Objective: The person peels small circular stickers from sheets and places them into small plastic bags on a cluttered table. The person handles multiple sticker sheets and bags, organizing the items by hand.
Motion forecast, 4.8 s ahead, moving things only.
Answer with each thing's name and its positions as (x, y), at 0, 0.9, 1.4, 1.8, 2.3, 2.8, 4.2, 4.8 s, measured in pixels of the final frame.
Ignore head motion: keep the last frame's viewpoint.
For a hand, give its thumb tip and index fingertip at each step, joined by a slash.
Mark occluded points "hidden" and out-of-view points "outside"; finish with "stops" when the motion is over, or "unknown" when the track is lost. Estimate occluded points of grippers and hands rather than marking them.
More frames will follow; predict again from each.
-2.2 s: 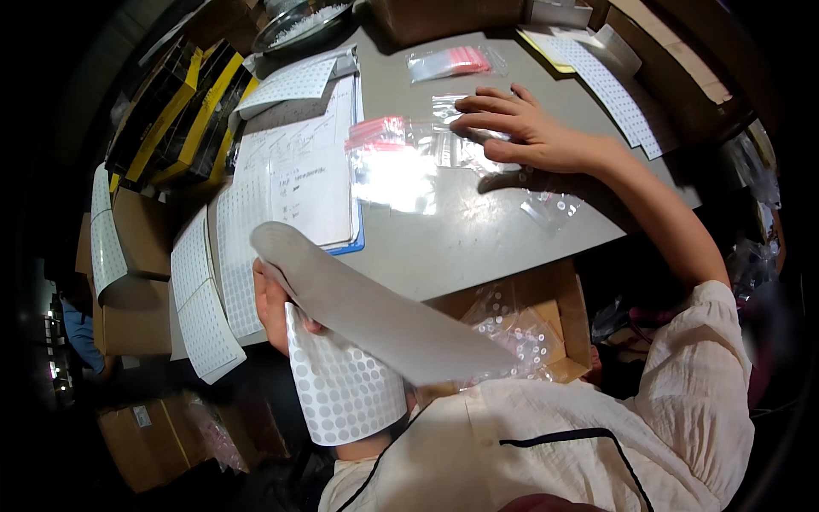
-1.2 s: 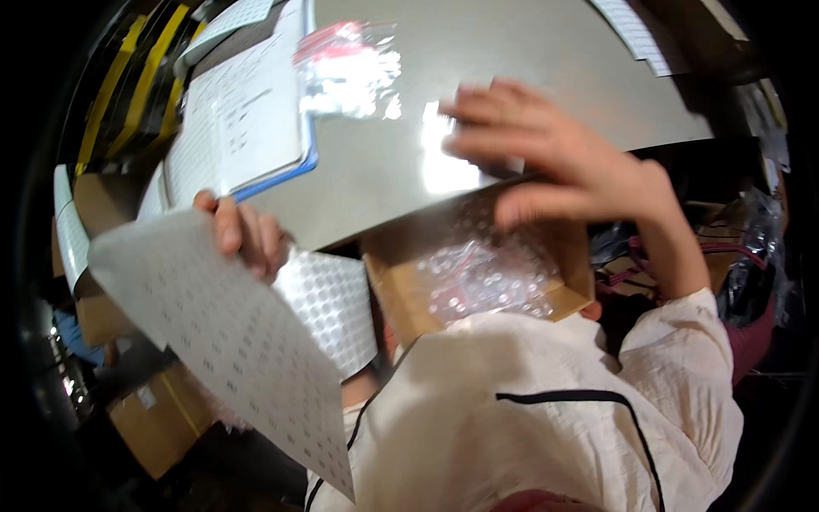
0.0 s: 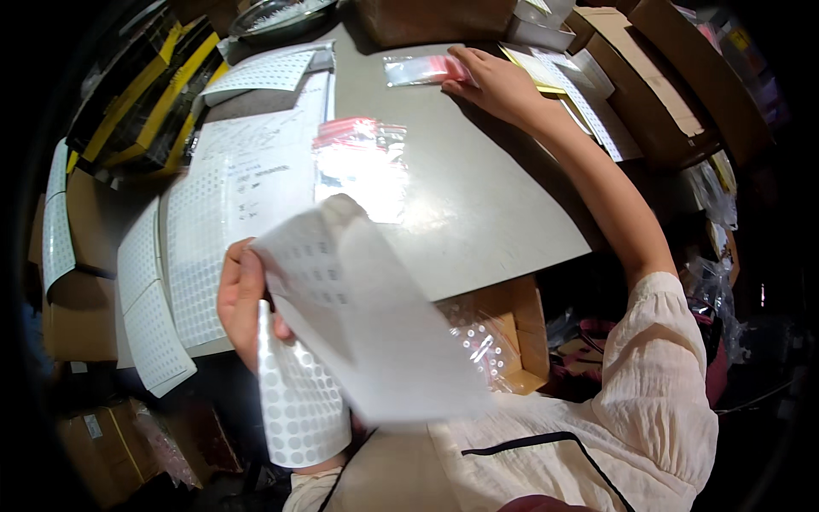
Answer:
sticker sheet printed with 8s: (365, 314) (371, 262) (389, 273) (389, 276) (408, 294) (433, 327) (519, 336) (457, 331)
sticker sheet printed with 6s: (301, 397) (312, 391) (333, 391) (329, 392) (349, 419) (354, 431) (368, 461) (358, 490)
long white sticker sheet: (582, 105) (613, 112) (587, 103) stops
left hand: (240, 256)/(267, 250) (247, 249)/(270, 242) (286, 248)/(296, 241) (330, 253)/(322, 228) (351, 270)/(341, 261) (362, 282)/(360, 297) (406, 320)/(408, 276) (367, 345)/(353, 337)
right hand: (450, 80)/(457, 52) (586, 99)/(583, 75) (498, 180)/(457, 140) (402, 242)/(378, 167) (429, 264)/(412, 174) (473, 240)/(469, 222) (427, 294)/(356, 256) (482, 325)/(423, 283)

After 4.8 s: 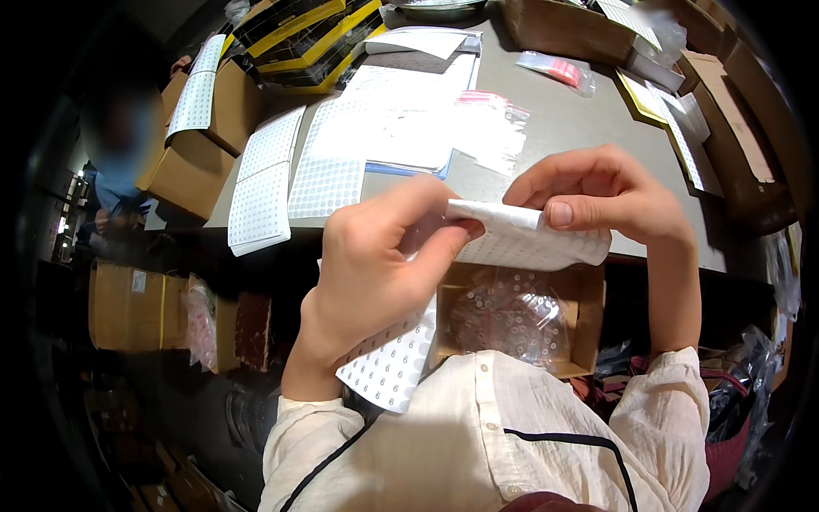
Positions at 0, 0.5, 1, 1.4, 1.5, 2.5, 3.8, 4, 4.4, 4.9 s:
sticker sheet printed with 8s: (531, 237) (492, 215) (491, 204) (488, 208) (479, 208) (497, 234) (423, 129) (404, 150) (477, 324) (545, 256)
sticker sheet printed with 6s: (390, 358) (367, 364) (348, 379) (348, 375) (349, 374) (379, 354) (438, 250) (520, 231) (616, 257) (584, 211)
left hand: (460, 227)/(453, 216) (442, 247)/(442, 190) (473, 257)/(473, 215) (470, 233)/(483, 225) (477, 228)/(491, 223) (452, 225)/(442, 220) (343, 129)/(346, 142) (296, 152)/(287, 142) (381, 275)/(400, 231) (477, 234)/(484, 213)
right hand: (551, 223)/(515, 200) (518, 243)/(514, 163) (512, 232)/(514, 157) (505, 232)/(508, 164) (505, 241)/(504, 179) (521, 228)/(525, 209) (490, 266)/(492, 184) (573, 211)/(576, 132) (587, 165)/(537, 115) (562, 151)/(507, 159)

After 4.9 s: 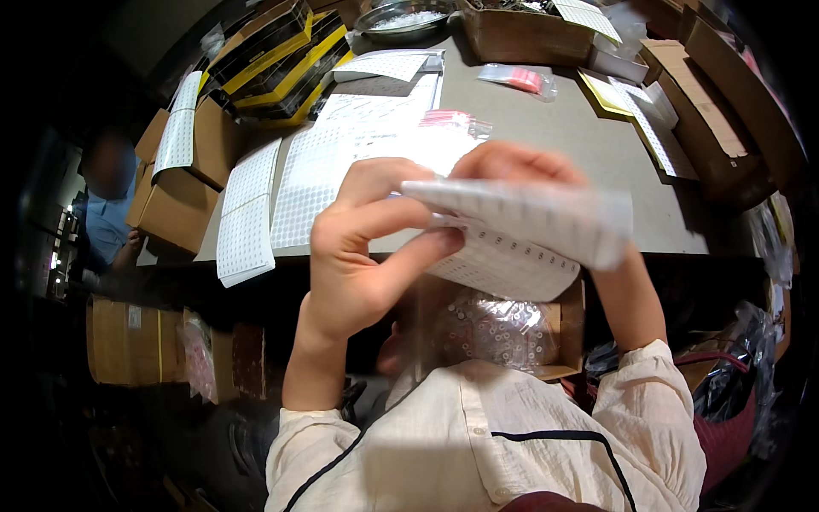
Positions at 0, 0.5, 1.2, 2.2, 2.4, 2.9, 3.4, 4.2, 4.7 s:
sticker sheet printed with 8s: (505, 262) (509, 264) (497, 313) (479, 321) (482, 318) (485, 312) (489, 316) (475, 293) (454, 280)
sticker sheet printed with 6s: (537, 215) (500, 176) (458, 200) (447, 226) (446, 220) (451, 222) (440, 225) (462, 216) (445, 219)
left hand: (439, 249)/(442, 229) (451, 249)/(456, 226) (433, 288)/(440, 262) (417, 310)/(427, 290) (421, 304)/(427, 291) (432, 298)/(438, 283) (431, 298)/(436, 282) (432, 263)/(438, 242) (396, 249)/(397, 230)
right hand: (507, 162)/(461, 176) (536, 183)/(536, 142) (555, 264)/(506, 214) (489, 291)/(436, 175) (490, 268)/(445, 169) (487, 279)/(448, 180) (473, 261)/(434, 191) (484, 235)/(467, 214) (496, 242)/(481, 205)

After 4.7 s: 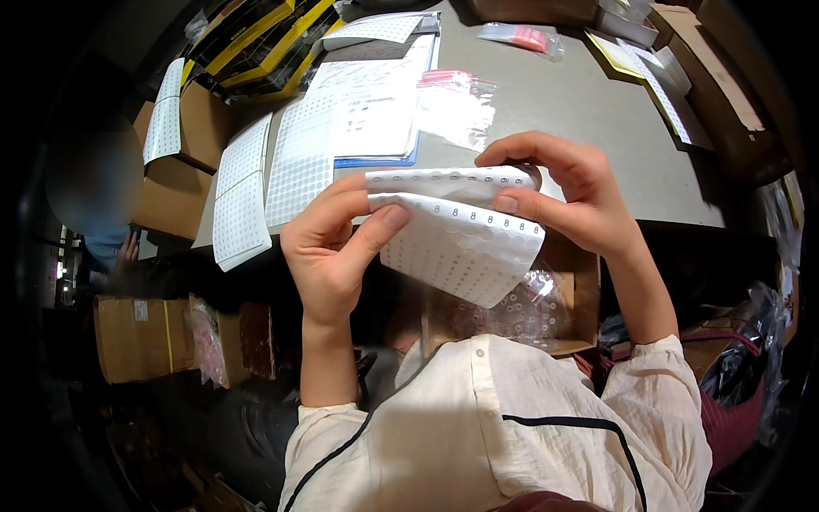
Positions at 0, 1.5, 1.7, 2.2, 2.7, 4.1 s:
sticker sheet printed with 8s: (461, 250) (237, 293) (240, 276) (394, 282) (277, 339) (375, 242)
sticker sheet printed with 6s: (448, 183) (489, 182) (482, 190) (448, 231) (299, 281) (397, 196)
left hand: (396, 218)/(395, 197) (259, 196)/(247, 185) (268, 194)/(261, 188) (335, 215)/(354, 195) (270, 214)/(282, 190) (292, 179)/(304, 173)
right hand: (506, 207)/(488, 167) (548, 120)/(533, 110) (539, 132)/(526, 118) (468, 193)/(456, 175) (612, 117)/(576, 107) (597, 139)/(582, 133)

